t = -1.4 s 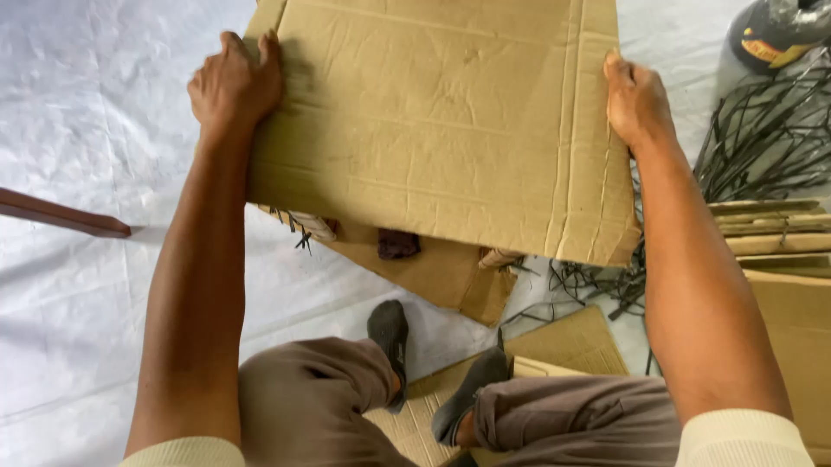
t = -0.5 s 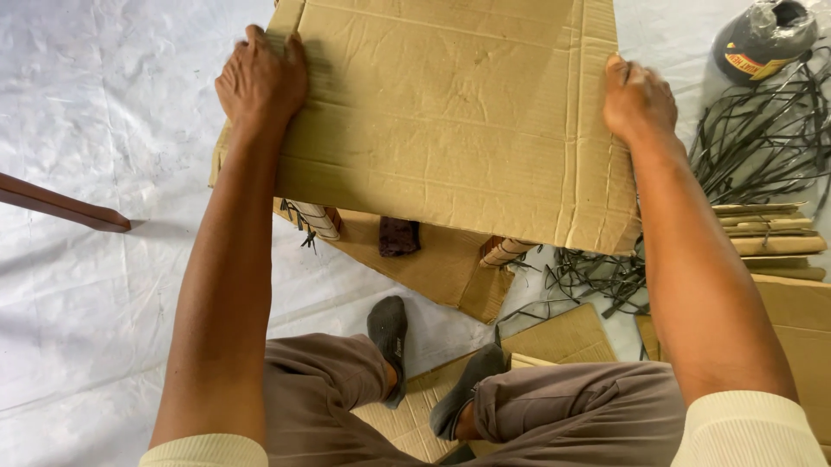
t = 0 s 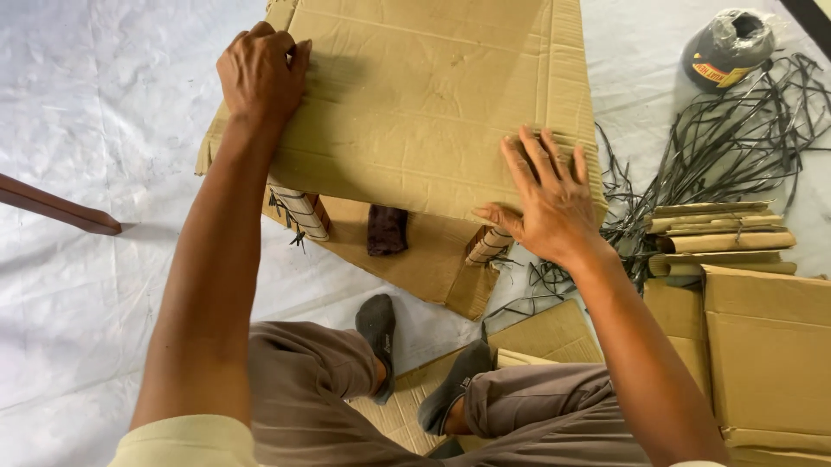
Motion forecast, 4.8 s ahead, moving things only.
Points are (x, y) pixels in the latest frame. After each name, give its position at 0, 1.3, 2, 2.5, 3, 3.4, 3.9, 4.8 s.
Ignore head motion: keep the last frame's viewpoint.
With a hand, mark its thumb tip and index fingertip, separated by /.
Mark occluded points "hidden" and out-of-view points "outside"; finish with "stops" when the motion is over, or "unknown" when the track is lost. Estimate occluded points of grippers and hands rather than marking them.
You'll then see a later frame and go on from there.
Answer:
large creased cardboard sheet: (422, 84) (428, 105) stops
black plastic tie string: (517, 305) (517, 305) (517, 305) (569, 277) (621, 267) (631, 269) (730, 235) (722, 242)
left hand: (305, 43)/(291, 55) (546, 264)/(596, 251) (495, 288)/(501, 276) (480, 286)/(489, 271) (488, 288)/(496, 273) (535, 311)/(537, 289) (553, 233)/(541, 249) (534, 226)/(531, 246)
right hand: (481, 211)/(507, 141) (558, 268)/(563, 250) (557, 306)/(566, 294) (546, 291)/(556, 280) (563, 280)/(566, 273) (562, 282)/(568, 279) (695, 279)/(686, 268) (687, 292)/(716, 287)

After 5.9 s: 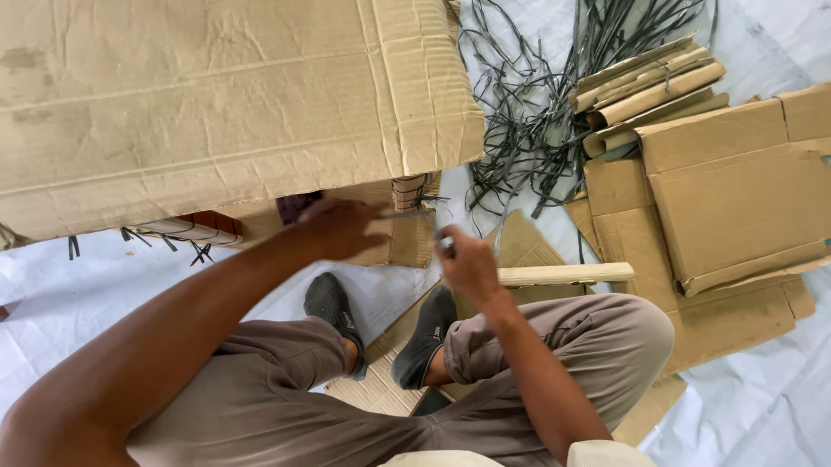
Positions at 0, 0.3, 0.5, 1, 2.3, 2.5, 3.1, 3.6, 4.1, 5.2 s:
black plastic tie string: (439, 233) (403, 269) (406, 239) (422, 260) (434, 235) (403, 239) (337, 284) (304, 303) (293, 246) (272, 189)
left hand: (387, 243)/(389, 208) (396, 277)/(382, 265) (353, 239)/(335, 240) (412, 267)/(405, 258) (360, 238)/(365, 223) (381, 249)/(387, 237) (219, 272)/(232, 262) (15, 219)/(36, 214) (168, 185)/(155, 164) outside/(37, 285)
right hand: (430, 242)/(440, 238) (395, 274)/(396, 255) (433, 256)/(436, 239) (409, 259)/(409, 255) (463, 221)/(464, 211) (402, 246)/(396, 227) (313, 249)/(330, 252) (292, 210)/(297, 215) (264, 159)/(267, 160) (333, 200)/(334, 202)

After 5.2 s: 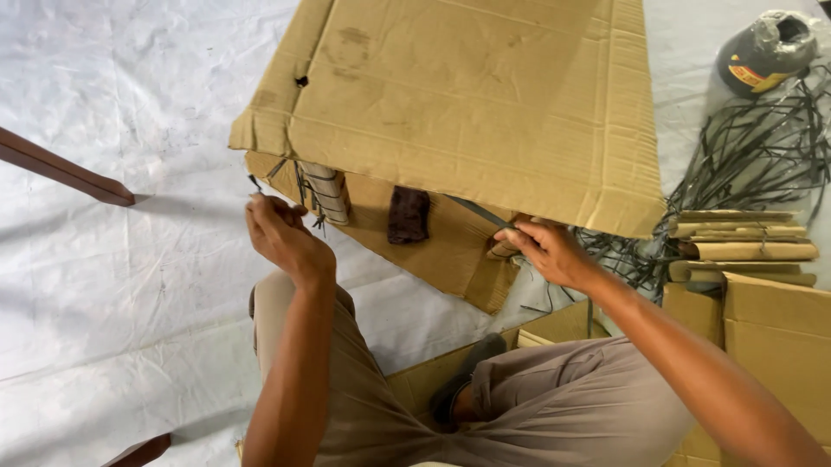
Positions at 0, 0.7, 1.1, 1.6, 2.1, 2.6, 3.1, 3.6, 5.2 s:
black plastic tie string: (474, 209) (446, 244) (399, 222) (360, 229) (361, 232) (365, 234) (355, 222) (350, 207) (660, 135)
left hand: (251, 201)/(278, 214) (515, 261)/(519, 264) (423, 208)/(439, 215) (492, 223)/(506, 232) (495, 208)/(495, 232) (520, 224)/(520, 220) (444, 201)/(445, 206) (377, 197)/(395, 205) (484, 18)/(502, 16)
right hand: (509, 235)/(500, 236) (531, 274)/(531, 274) (564, 256)/(557, 262) (553, 261)/(560, 266) (596, 223)/(595, 201) (622, 176)/(601, 165) (728, 165)/(709, 167) (646, 183)/(658, 168) (643, 175)/(639, 163)

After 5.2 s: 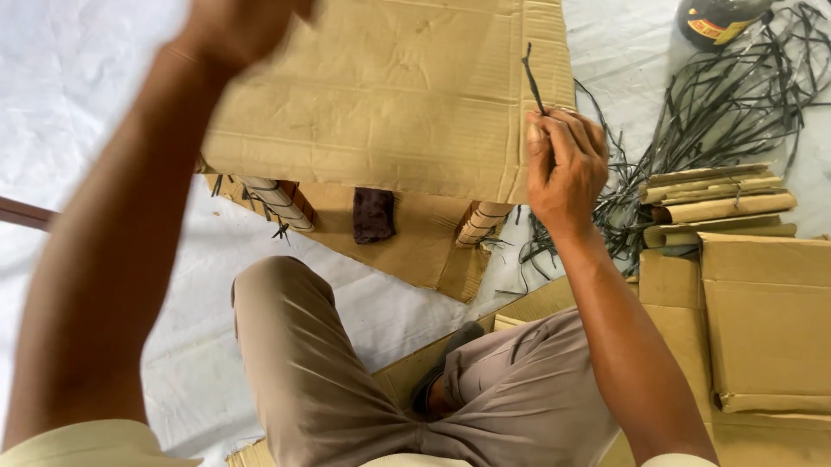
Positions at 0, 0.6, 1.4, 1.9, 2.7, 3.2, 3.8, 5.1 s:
black plastic tie string: (534, 84) (339, 90) (347, 76) (344, 75) (347, 76) (354, 72) (350, 76) (344, 88)
left hand: outside (592, 95)/(613, 80) (578, 104)/(573, 95) (571, 85)/(561, 85) (560, 107)/(569, 97) (566, 86)/(587, 61) (585, 119)/(597, 106) (582, 70)/(564, 87)
right hand: (536, 128)/(533, 117) (551, 123)/(546, 115) (591, 104)/(591, 101) (618, 115)/(677, 96) (585, 95)/(597, 81) (580, 100)/(588, 104) (593, 100)/(587, 108) (570, 119)/(564, 123)

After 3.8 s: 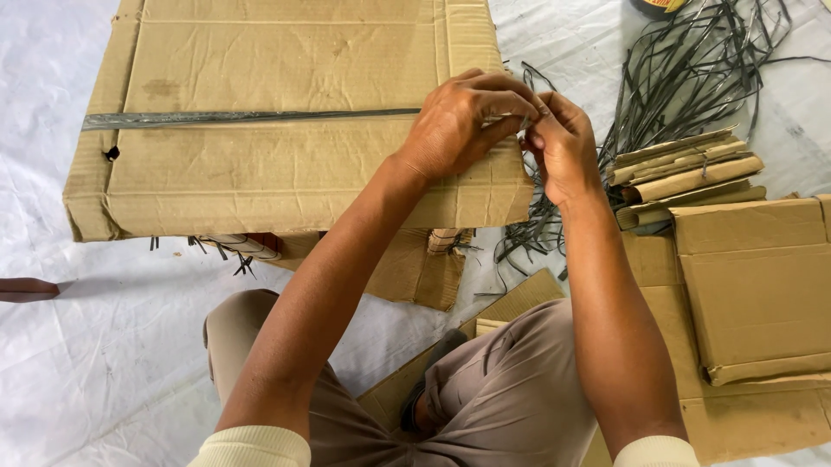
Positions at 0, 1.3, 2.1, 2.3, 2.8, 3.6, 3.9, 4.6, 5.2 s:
left hand: (522, 124)/(530, 110) (508, 78)/(496, 95) (512, 76)/(511, 81) (514, 73)/(518, 72) (504, 118)/(512, 106) (506, 117)/(504, 109) (506, 110)/(506, 107) (513, 109)/(503, 106) (519, 112)/(505, 108)
right hand: (530, 101)/(526, 109) (514, 120)/(510, 123) (509, 127)/(503, 120) (505, 118)/(509, 117) (519, 120)/(524, 121) (520, 119)/(522, 112) (518, 124)/(521, 117) (526, 123)/(522, 114) (524, 126)/(515, 118)

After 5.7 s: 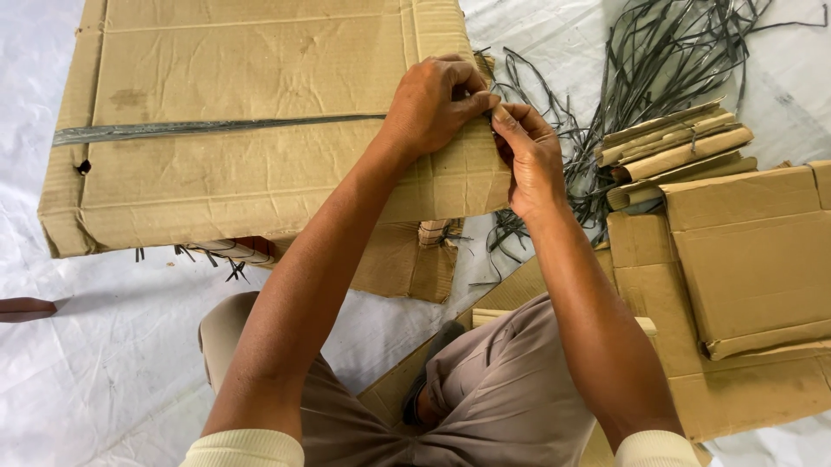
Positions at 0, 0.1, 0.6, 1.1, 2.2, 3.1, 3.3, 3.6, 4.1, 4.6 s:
black plastic tie string: (256, 123) (257, 125) (252, 122) (253, 120) (299, 121) stops
black plastic tie string: hidden hidden hidden hidden hidden (541, 238) (523, 254) (508, 268) (472, 278) (340, 314)
left hand: (492, 98)/(480, 95) (494, 96)/(481, 95) (485, 93)/(474, 92) (490, 98)/(476, 90) (452, 318)/(446, 289) (449, 319)/(443, 296) (455, 305)/(458, 278) (462, 307)/(467, 300) (334, 274)/(340, 265) (150, 297)/(160, 285)
right hand: (499, 112)/(498, 111) (499, 115)/(498, 119) (501, 141)/(499, 147) (503, 150)/(497, 154) (524, 283)/(525, 276) (527, 253)/(529, 251) (476, 287)/(474, 290) (461, 298)/(453, 304) (394, 292)/(396, 295) (330, 312)/(332, 318)

